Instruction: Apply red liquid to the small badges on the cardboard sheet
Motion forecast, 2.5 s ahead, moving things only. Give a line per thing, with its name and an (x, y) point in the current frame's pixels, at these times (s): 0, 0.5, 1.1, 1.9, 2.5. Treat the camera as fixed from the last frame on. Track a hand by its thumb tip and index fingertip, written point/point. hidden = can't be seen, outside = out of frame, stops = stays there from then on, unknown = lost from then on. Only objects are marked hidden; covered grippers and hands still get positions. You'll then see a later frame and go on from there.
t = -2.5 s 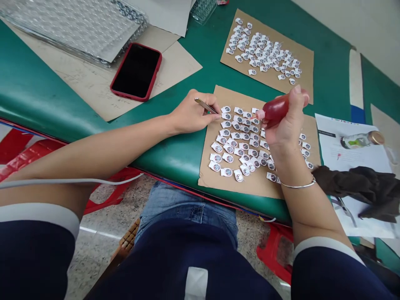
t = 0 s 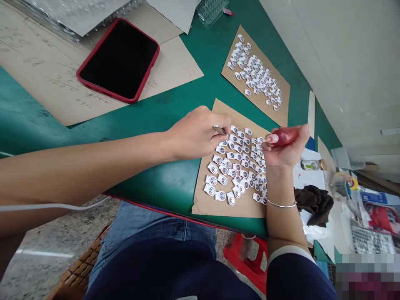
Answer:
red squeeze bottle: (286, 136) (311, 126) (313, 127) (291, 131) (273, 135)
metal tweezers: (220, 130) (228, 133) (214, 149) (215, 173) (218, 174)
left hand: (225, 137)/(227, 139) (237, 145)/(237, 146) (225, 152)/(228, 151) (221, 164)/(219, 167) (226, 164)/(220, 166)
right hand: (313, 125)/(283, 131) (351, 113)/(319, 118) (347, 116)/(316, 120) unknown

